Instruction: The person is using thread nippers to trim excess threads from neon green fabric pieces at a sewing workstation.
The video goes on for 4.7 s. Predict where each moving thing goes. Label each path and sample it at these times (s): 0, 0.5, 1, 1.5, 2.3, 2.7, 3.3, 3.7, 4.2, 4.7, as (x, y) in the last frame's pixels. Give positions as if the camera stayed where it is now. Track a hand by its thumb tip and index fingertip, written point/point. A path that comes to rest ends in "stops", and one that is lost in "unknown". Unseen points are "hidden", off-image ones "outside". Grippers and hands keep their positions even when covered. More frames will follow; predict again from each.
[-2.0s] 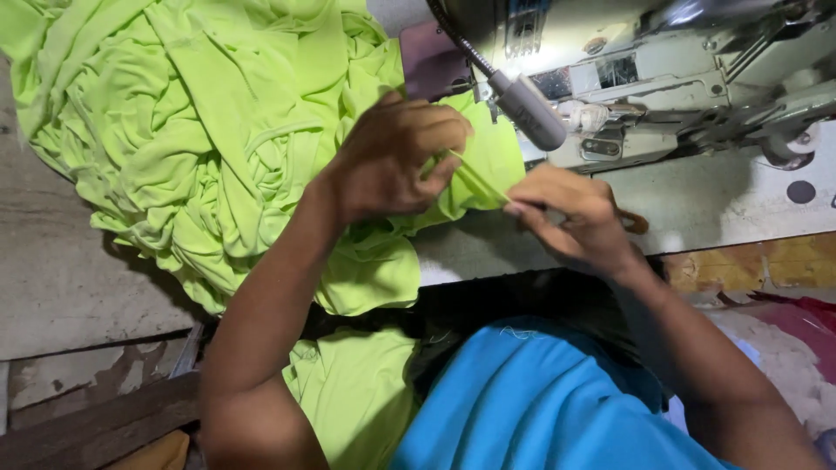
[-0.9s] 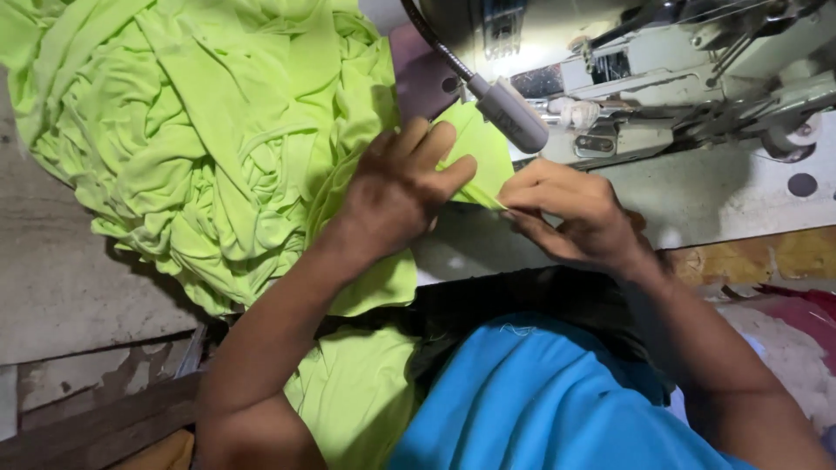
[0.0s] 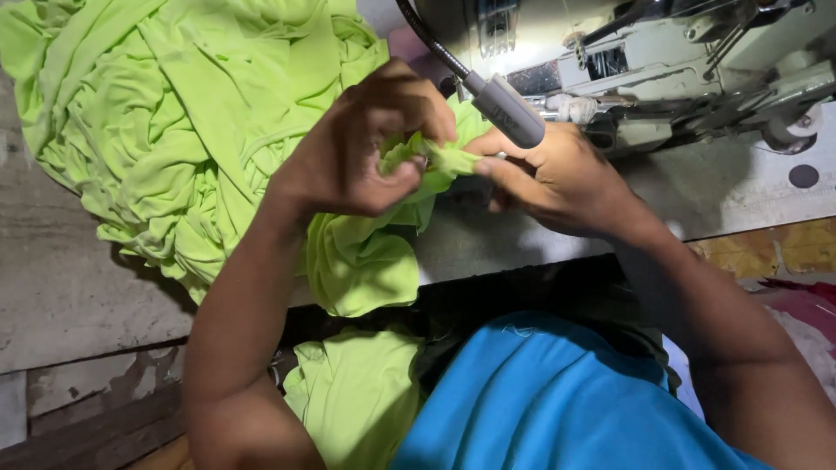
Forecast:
neon green fabric piece: (379, 228) (376, 229) (373, 226) (380, 214) (380, 213) (375, 222) (471, 178) (387, 248) (358, 201) (380, 191)
orange-handled thread nippers: (628, 214) (628, 214) (628, 214) (628, 214) (628, 214) (628, 214) (628, 214) (628, 214) (594, 205) (619, 214)
left hand: (414, 159)/(420, 152) (452, 147)/(436, 149) (450, 139)/(449, 149) (427, 136)/(423, 127) (431, 129)/(408, 141) (444, 123)/(413, 147) (442, 188)/(447, 186) (419, 170)/(437, 144) (466, 193)/(474, 200) (487, 206)/(491, 216)
right hand: (482, 162)/(461, 154) (483, 164)/(489, 165) (480, 171)/(485, 166) (479, 160)/(476, 116) (479, 151)/(470, 127) (478, 172)/(486, 171) (506, 244)/(498, 237) (497, 173)/(493, 164) (589, 216)/(590, 198) (633, 219)/(629, 219)

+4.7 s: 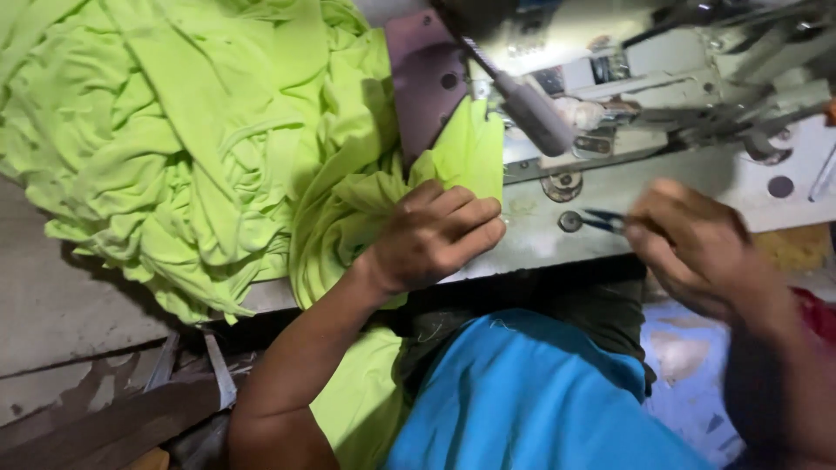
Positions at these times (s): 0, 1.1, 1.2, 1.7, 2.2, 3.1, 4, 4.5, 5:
neon green fabric piece: (379, 196) (382, 198) (382, 199) (360, 200) (346, 207) (333, 222) (340, 196) (358, 191) (372, 249)
orange-handled thread nippers: (617, 223) (535, 198) (536, 199) (560, 190) (558, 197) (494, 202) (519, 261) (554, 241) (516, 187)
left hand: (493, 215)/(496, 225) (504, 237)/(497, 231) (505, 237)/(498, 231) (446, 208)/(467, 191) (456, 171)/(454, 166) (435, 187)/(443, 189) (322, 202)/(303, 142) (397, 49)/(386, 24) (423, 146)/(413, 151)
right hand: (632, 228)/(626, 228) (526, 202)/(523, 200) (524, 198)/(520, 198) (551, 188)/(538, 181) (532, 194)/(526, 182) (476, 195)/(472, 180) (477, 240)/(469, 239) (499, 217)/(491, 208) (458, 191)/(462, 152)

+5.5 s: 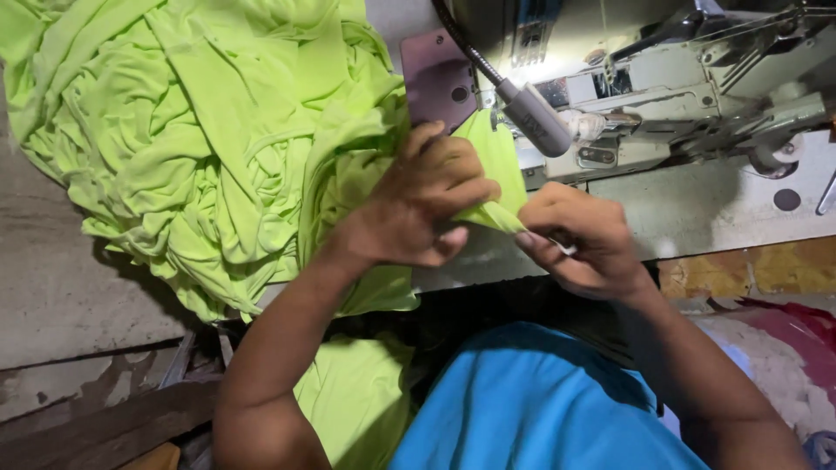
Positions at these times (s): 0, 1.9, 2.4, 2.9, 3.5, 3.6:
neon green fabric piece: (366, 189) (348, 202) (355, 186) (377, 201) (328, 216) (324, 215)
orange-handled thread nippers: (559, 240) hidden hidden hidden (500, 163) (474, 152)
left hand: (465, 227)/(483, 199) (464, 105)/(465, 88) (465, 105)/(474, 97) (415, 58)/(428, 53) (416, 164)/(396, 197) (419, 168)/(400, 201)

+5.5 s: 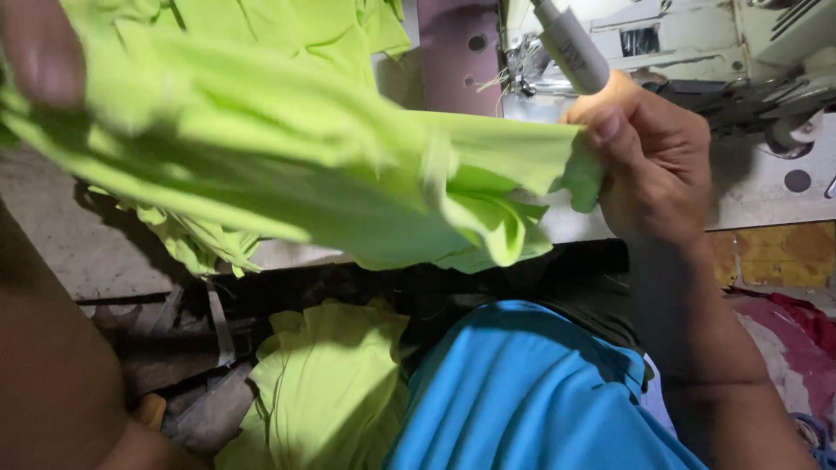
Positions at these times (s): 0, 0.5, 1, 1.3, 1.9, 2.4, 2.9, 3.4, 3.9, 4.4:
neon green fabric piece: (353, 170) (441, 217) (384, 194) (435, 226) (403, 176) (463, 197) (405, 185) (447, 193) (464, 194) (465, 221)
right hand: (610, 120)/(572, 135) (566, 183)/(578, 155) (584, 184)/(562, 169) (513, 171)/(505, 151) (563, 135)/(554, 135) (585, 120)/(565, 131) (557, 146)/(545, 144) (562, 111)/(551, 124) (567, 113)/(552, 124) (532, 147)/(545, 119)

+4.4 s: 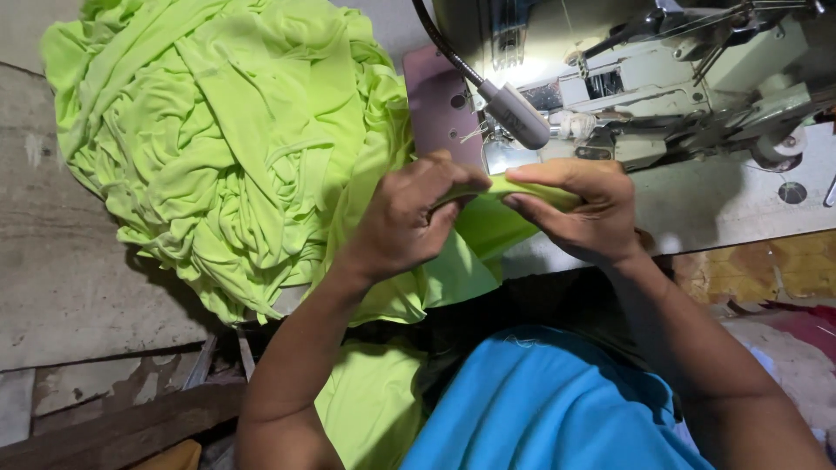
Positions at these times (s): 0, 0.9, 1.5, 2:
neon green fabric piece: (444, 261) (441, 203) (437, 199) (415, 214)
left hand: (469, 192)/(485, 184) (451, 104)/(442, 106) (458, 89)/(463, 90) (288, 255)/(278, 236)
right hand: (499, 192)/(504, 169) (511, 194)/(487, 198) (499, 206)/(486, 204) (533, 218)/(536, 196)

